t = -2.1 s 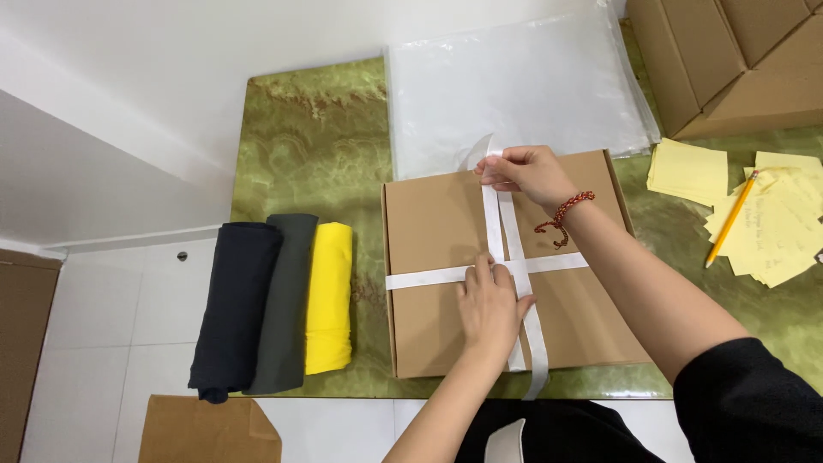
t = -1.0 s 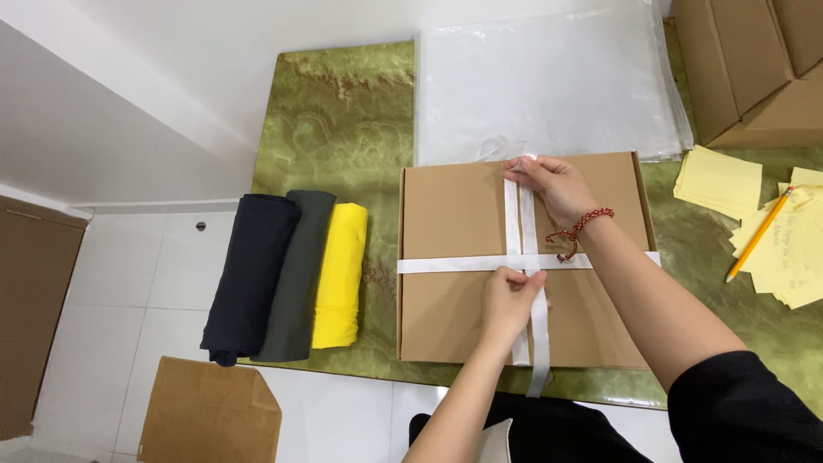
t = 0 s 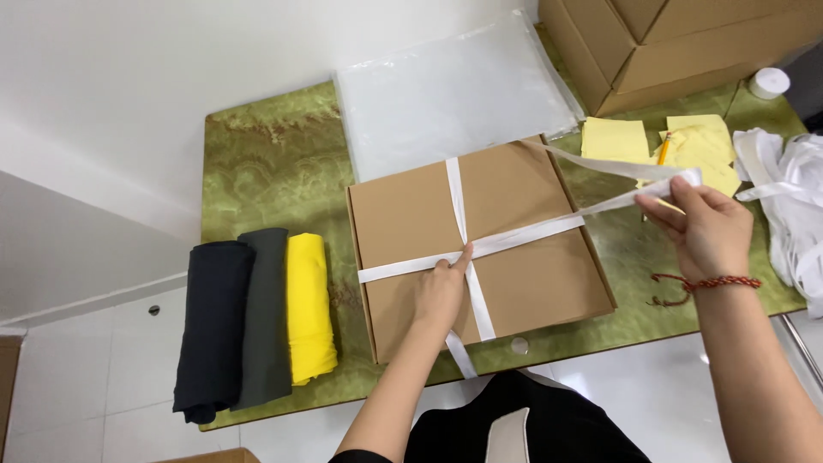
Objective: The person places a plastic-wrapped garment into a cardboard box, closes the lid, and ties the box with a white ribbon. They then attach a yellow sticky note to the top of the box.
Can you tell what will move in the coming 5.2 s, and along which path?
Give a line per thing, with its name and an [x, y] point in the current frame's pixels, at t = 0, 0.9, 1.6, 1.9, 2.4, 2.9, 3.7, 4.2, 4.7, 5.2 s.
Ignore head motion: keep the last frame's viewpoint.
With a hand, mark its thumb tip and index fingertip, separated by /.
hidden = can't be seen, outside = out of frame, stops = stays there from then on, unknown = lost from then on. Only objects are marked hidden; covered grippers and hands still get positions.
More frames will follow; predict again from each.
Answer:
flat brown cardboard box: [476, 247] [476, 247] [476, 247] [476, 247] [476, 247] [476, 247] [476, 247] [476, 247] [471, 276] [479, 278]
white ribbon: [469, 250] [466, 256] [467, 256] [467, 256] [467, 255] [465, 256] [466, 257] [466, 257] [465, 279] [482, 277]
left hand: [447, 279]/[467, 244] [448, 276]/[469, 254] [442, 280]/[468, 256] [443, 282]/[469, 258] [445, 280]/[469, 258] [437, 281]/[469, 253] [444, 280]/[468, 258] [446, 279]/[470, 255] [447, 285]/[442, 273] [423, 274]/[417, 285]
right hand: [672, 181]/[669, 191] [509, 250]/[510, 240] [529, 237]/[534, 280] [526, 243]/[529, 270] [532, 227]/[534, 251] [545, 239]/[540, 232] [527, 287]/[536, 305] [543, 211]/[549, 238] [491, 304]/[520, 317] [505, 275]/[531, 294]

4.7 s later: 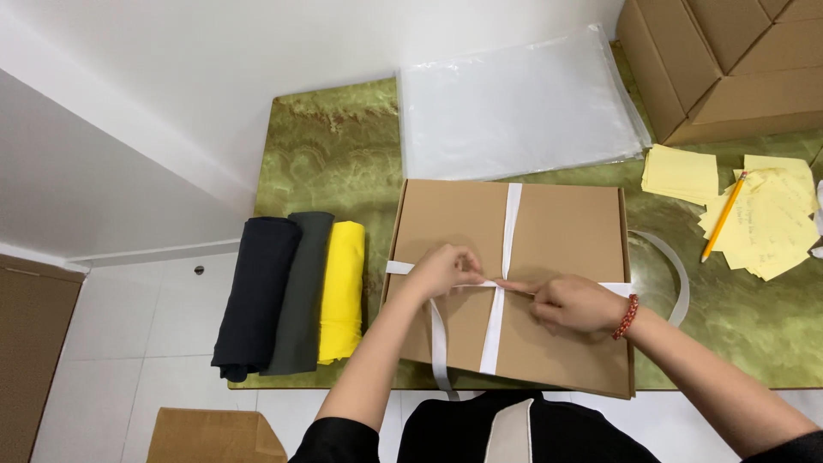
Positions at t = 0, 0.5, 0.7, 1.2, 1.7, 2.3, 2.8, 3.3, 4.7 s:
flat brown cardboard box: [507, 283] [516, 286] [546, 279] [541, 286] [534, 275] stops
white ribbon: [502, 284] [520, 285] [549, 275] [543, 282] [537, 269] [537, 263] [541, 262] [544, 263] [547, 277]
left hand: [482, 287]/[478, 275] [462, 272]/[453, 282] [480, 251]/[475, 264] [461, 229]/[462, 249] [544, 239]/[551, 244] [566, 257]/[547, 262] [557, 259]/[563, 253] [558, 262]/[561, 256] [547, 278]/[538, 295]
right hand: [525, 313]/[554, 331] [545, 287]/[569, 311] [586, 260]/[600, 289] [598, 283]/[604, 317] [563, 262]/[552, 281] [544, 284]/[517, 250] [548, 274]/[531, 270] [550, 272]/[535, 265] [569, 261]/[570, 279]

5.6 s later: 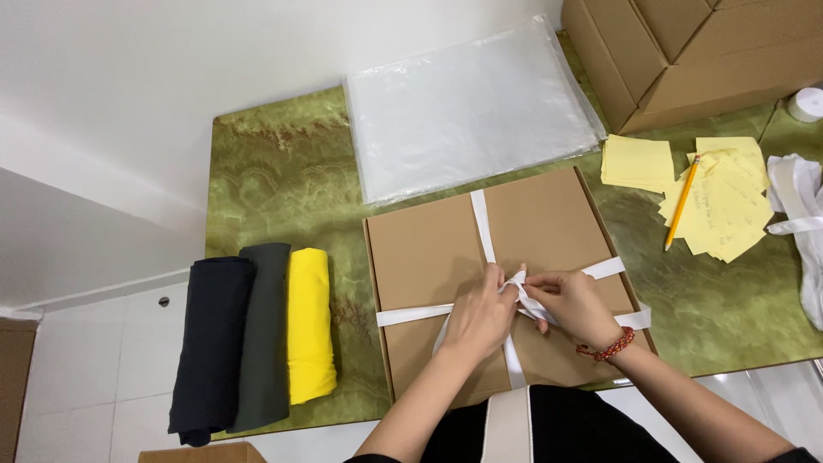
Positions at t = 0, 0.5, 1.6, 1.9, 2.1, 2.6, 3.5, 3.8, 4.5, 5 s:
white ribbon: [517, 286] [509, 285] [509, 287] [504, 291] stops
left hand: [513, 303]/[511, 297] [485, 282]/[502, 281] [470, 307]/[477, 268] [455, 325]/[460, 322] [450, 325]/[454, 303] [462, 355]/[465, 357] [429, 302]/[409, 278] [414, 275]/[401, 274] [478, 297]/[475, 289] [437, 313]/[435, 305]
right hand: [526, 290]/[523, 289] [542, 281]/[538, 278] [572, 283]/[572, 275] [542, 330]/[535, 319] [538, 311]/[535, 295] [505, 300]/[504, 289] [564, 258]/[559, 242] [561, 245]/[561, 235] [560, 248]/[561, 239] [545, 267]/[533, 239]

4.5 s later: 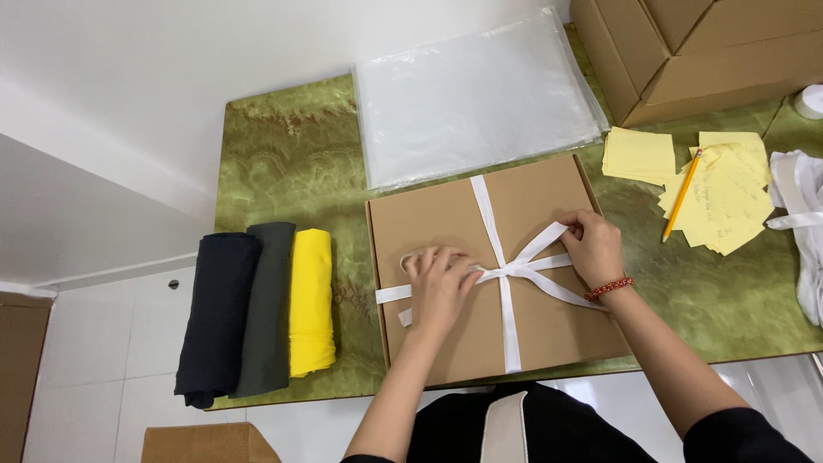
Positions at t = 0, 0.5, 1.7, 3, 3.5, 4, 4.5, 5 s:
white ribbon: [504, 270] [503, 271] [499, 271] [509, 267] [492, 265] stops
left hand: [478, 275]/[475, 267] [437, 290]/[435, 282] [455, 305]/[443, 304] [507, 279]/[507, 265] [487, 274]/[487, 266] [478, 282]/[472, 267] [401, 281]/[394, 268] [387, 270]/[386, 262]
right hand: [561, 232]/[562, 224] [544, 248]/[533, 220] [500, 277]/[503, 267] [538, 271]/[542, 274] [542, 252]/[544, 249] [517, 282]/[518, 275] [540, 232]/[543, 226] [555, 238]/[561, 235]

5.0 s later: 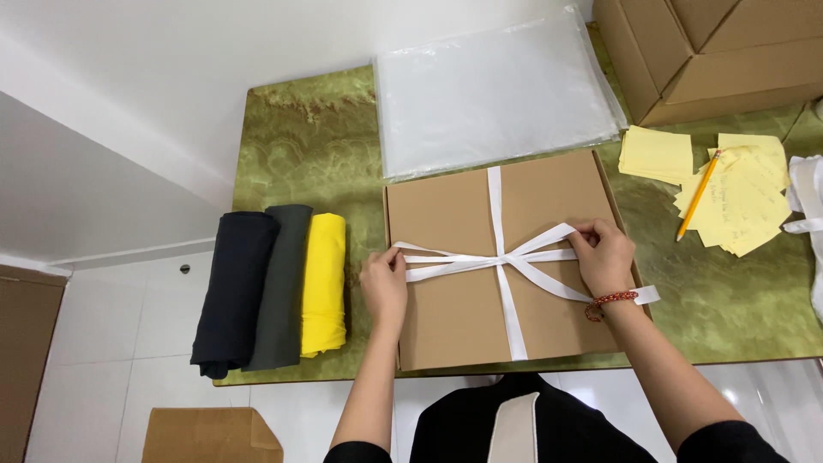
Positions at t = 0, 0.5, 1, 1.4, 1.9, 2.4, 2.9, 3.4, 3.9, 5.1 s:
flat brown cardboard box: [508, 260] [508, 260] [508, 260] [506, 263] [489, 261] stops
white ribbon: [503, 260] [504, 259] [510, 260] [513, 263] [542, 251] stops
yellow sticky note: [656, 154] [656, 154] [656, 154] [656, 154] [656, 154] [656, 154] [656, 154] [656, 154] [673, 142] [605, 214]
left hand: [400, 257]/[399, 250] [434, 286]/[411, 270] [449, 291]/[445, 290] [496, 298]/[481, 305] [543, 292]/[523, 272] [674, 283]/[662, 262] [704, 217]/[695, 206] [686, 185]/[660, 164] [692, 161]/[663, 151] [594, 212]/[584, 200]
right hand: [568, 234]/[574, 231] [544, 281]/[562, 260] [543, 300]/[541, 292] [640, 251]/[633, 253] [688, 265]/[683, 280] [686, 258]/[676, 254] [684, 178]/[687, 156] [692, 169]/[694, 156] [703, 150]/[703, 153] [680, 188]/[684, 202]

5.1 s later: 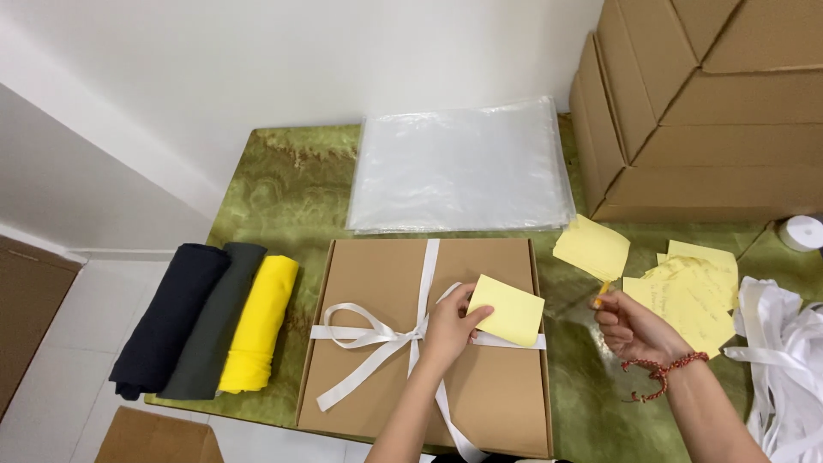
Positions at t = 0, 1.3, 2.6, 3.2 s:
flat brown cardboard box: [428, 337] [440, 336] [453, 349] [453, 349]
yellow sticky note: [505, 310] [496, 256] [480, 257] [485, 257]
yellow pencil: [602, 295] [523, 267] [515, 257] [518, 265]
left hand: [490, 307]/[487, 292] [322, 293]/[322, 297] [454, 262]/[432, 246] [453, 263]/[436, 250]
right hand: [598, 294]/[599, 309] [512, 267]/[525, 261] [467, 258]/[465, 251] [467, 272]/[461, 267]

